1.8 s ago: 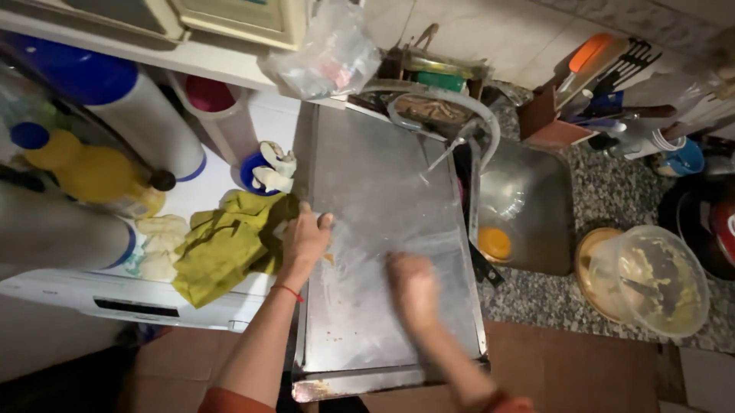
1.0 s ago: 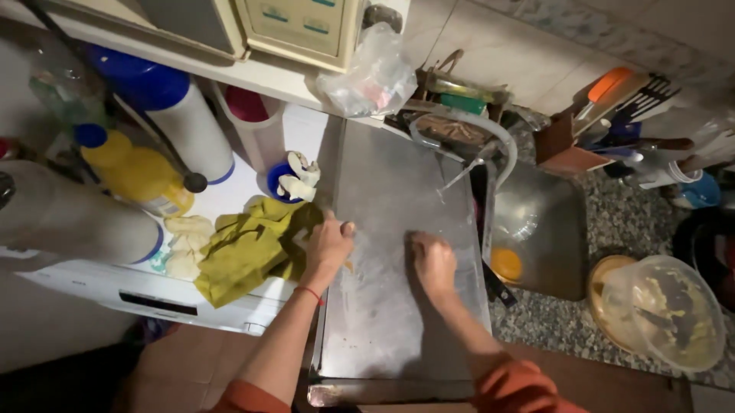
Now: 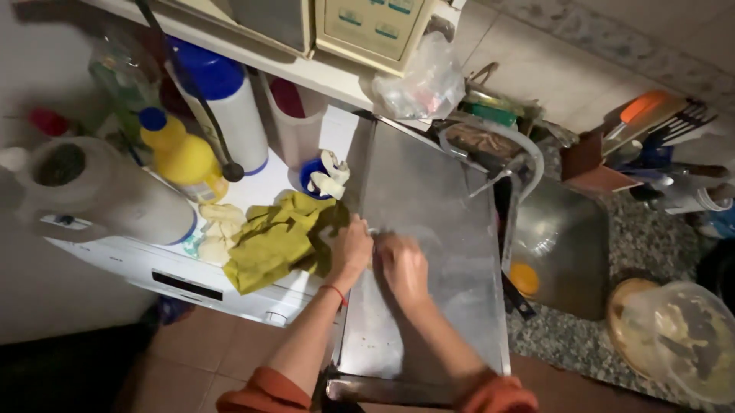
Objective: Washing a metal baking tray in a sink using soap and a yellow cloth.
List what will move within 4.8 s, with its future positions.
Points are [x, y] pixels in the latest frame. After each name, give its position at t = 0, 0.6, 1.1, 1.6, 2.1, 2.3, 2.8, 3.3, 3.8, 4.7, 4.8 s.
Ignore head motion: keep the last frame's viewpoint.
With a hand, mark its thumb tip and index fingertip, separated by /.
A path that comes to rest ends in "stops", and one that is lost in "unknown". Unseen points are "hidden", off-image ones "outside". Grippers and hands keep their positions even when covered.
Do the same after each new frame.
small steel wool scrubber: [384, 241] [381, 251] [355, 332] [357, 349] [377, 273] [384, 251] [391, 206] [368, 247] [377, 208] [374, 262] [371, 264]
left hand: [366, 222]/[361, 226] [364, 224]/[361, 227] [362, 215]/[363, 226] [363, 215]/[363, 234] [357, 219]/[357, 240] [343, 239]/[356, 239] [358, 288]/[354, 255] [358, 298]/[357, 248] stops
right hand: [388, 252]/[383, 248] [385, 263]/[379, 261] [360, 355]/[353, 346] [376, 359]/[365, 345] [383, 284]/[377, 276] [390, 256]/[389, 246] [391, 209]/[394, 198] [368, 261]/[366, 251] [375, 212]/[375, 203] [378, 273]/[374, 266] [378, 273]/[374, 269]

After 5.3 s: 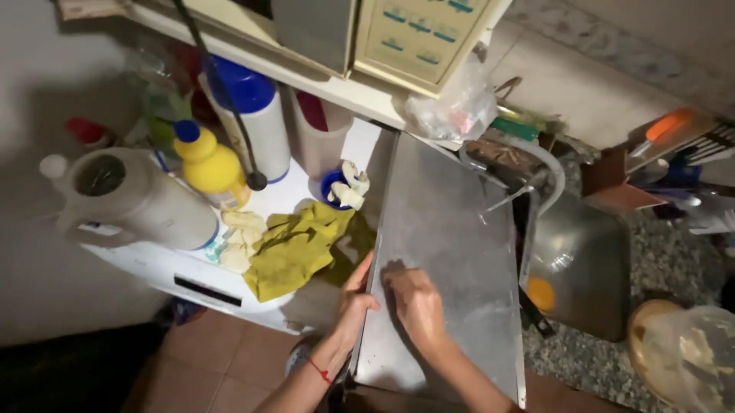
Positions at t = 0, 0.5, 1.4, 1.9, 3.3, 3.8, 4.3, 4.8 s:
small steel wool scrubber: [393, 272] [397, 270] [386, 275] [405, 248] [431, 363] [481, 378] [512, 304] [568, 409]
right hand: [403, 280]/[396, 273] [401, 290]/[392, 278] [396, 288]/[388, 275] [407, 264]/[399, 253] [443, 390]/[428, 378] [495, 402]/[481, 377] [515, 313]/[514, 299] outside/[571, 404]

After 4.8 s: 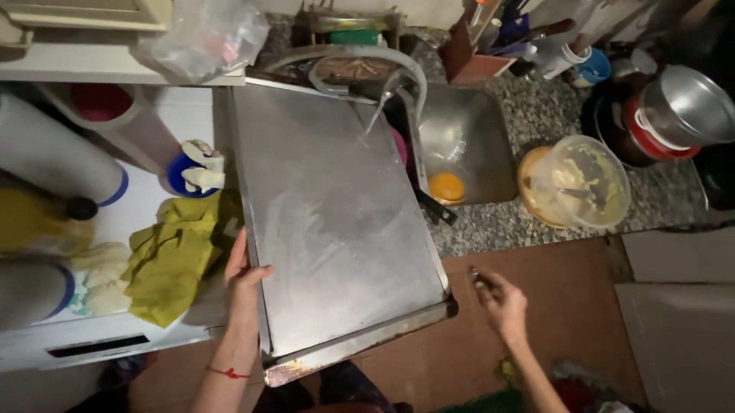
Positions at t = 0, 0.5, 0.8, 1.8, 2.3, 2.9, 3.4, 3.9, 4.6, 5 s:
small steel wool scrubber: [477, 278] [408, 274] [422, 278] [371, 267] [378, 224] [335, 233] [364, 178] hidden hidden hidden
left hand: [266, 271]/[248, 230] [263, 274]/[244, 231] [263, 274]/[244, 233] [264, 276]/[247, 234] [263, 274]/[244, 233] [264, 274]/[245, 234] [260, 278]/[241, 239] stops
right hand: [478, 286]/[478, 273] [411, 291]/[404, 281] [425, 282]/[423, 276] [374, 270]/[364, 265] [388, 233]/[378, 219] [343, 242]/[331, 234] [373, 189]/[364, 176] [318, 138]/[330, 112] [238, 122]/[260, 94] [278, 117]/[295, 93]

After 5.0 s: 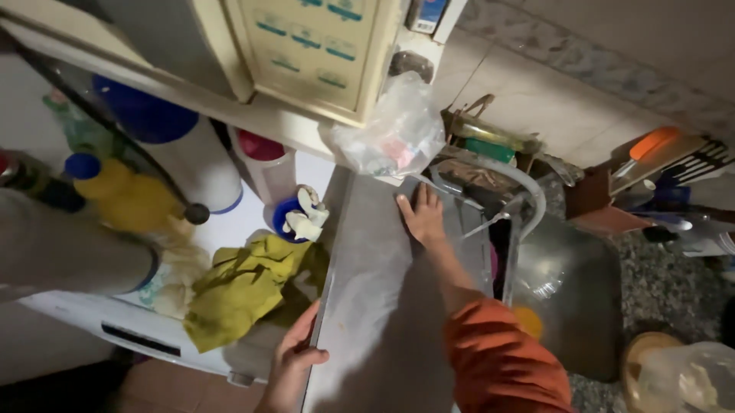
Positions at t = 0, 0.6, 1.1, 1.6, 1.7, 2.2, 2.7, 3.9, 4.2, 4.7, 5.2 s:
metal baking tray: [404, 307] [403, 310] [397, 318] [395, 319] [394, 321] [395, 317] stops
small steel wool scrubber: hidden hidden [353, 311] [341, 336] [336, 350] [350, 320] [343, 341] [349, 365] [349, 314] [352, 355] [339, 372]
left hand: [321, 357]/[323, 303] [318, 340]/[331, 303] [324, 336]/[329, 307] [325, 338]/[324, 307] [323, 338]/[325, 307] [322, 337]/[326, 304] [324, 334]/[326, 304] [325, 331]/[328, 299] [323, 328]/[327, 300] stops
right hand: [401, 199]/[424, 183] [333, 379]/[324, 356] [356, 317]/[359, 300] [344, 339]/[344, 335] [337, 358]/[337, 348] [353, 333]/[351, 330] [341, 351]/[339, 344] [347, 380]/[349, 362] [354, 321]/[353, 312] [346, 377]/[341, 374] [334, 399]/[332, 397]

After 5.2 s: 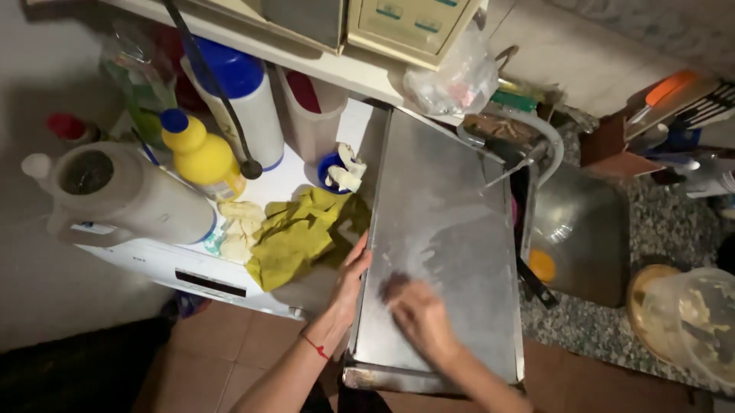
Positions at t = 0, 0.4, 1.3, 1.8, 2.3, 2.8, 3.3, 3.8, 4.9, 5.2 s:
small steel wool scrubber: [394, 288] [405, 283] [392, 258] [384, 259] [392, 259] [396, 241] [399, 240] [393, 215] [500, 204] [577, 123]
right hand: [391, 311]/[390, 307] [409, 291]/[408, 288] [388, 263]/[390, 257] [383, 264]/[384, 261] [392, 268]/[392, 264] [391, 250]/[393, 248] [407, 242]/[409, 238] [393, 225]/[388, 208] [502, 210]/[495, 199] [569, 126]/[584, 119]

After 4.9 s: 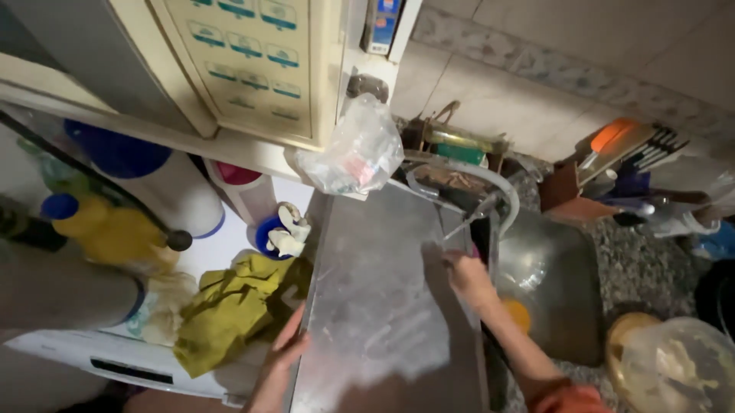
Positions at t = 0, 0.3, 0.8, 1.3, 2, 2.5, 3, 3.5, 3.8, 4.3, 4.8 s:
metal baking tray: [390, 310] [391, 305] [397, 303] [394, 294] [389, 321] [392, 314] [396, 302] [398, 308] [399, 307] [391, 308] [400, 316]
small steel wool scrubber: [450, 260] [515, 177] hidden hidden hidden hidden hidden hidden hidden hidden hidden
yellow cloth: [230, 312] [230, 312] [230, 312] [238, 306] [478, 315] [436, 313] [444, 233] [395, 315] [373, 240] [440, 234] [415, 243]
left hand: [303, 336]/[304, 305] [306, 339]/[305, 310] [315, 336]/[317, 308] [333, 335]/[342, 321] [316, 338]/[319, 310] [317, 341]/[315, 315] [315, 342]/[311, 315] [323, 350]/[320, 310] [321, 359]/[318, 309] [316, 353]/[311, 310] [320, 339]/[320, 323]
right hand: [453, 266]/[445, 255] [508, 179]/[522, 172] [505, 171]/[507, 166] [233, 326]/[213, 310] [594, 324]/[582, 315] [437, 310]/[447, 290] [458, 210]/[467, 218] [364, 331]/[357, 312] [342, 219]/[346, 202] [420, 213]/[425, 196] [395, 230]/[387, 212]

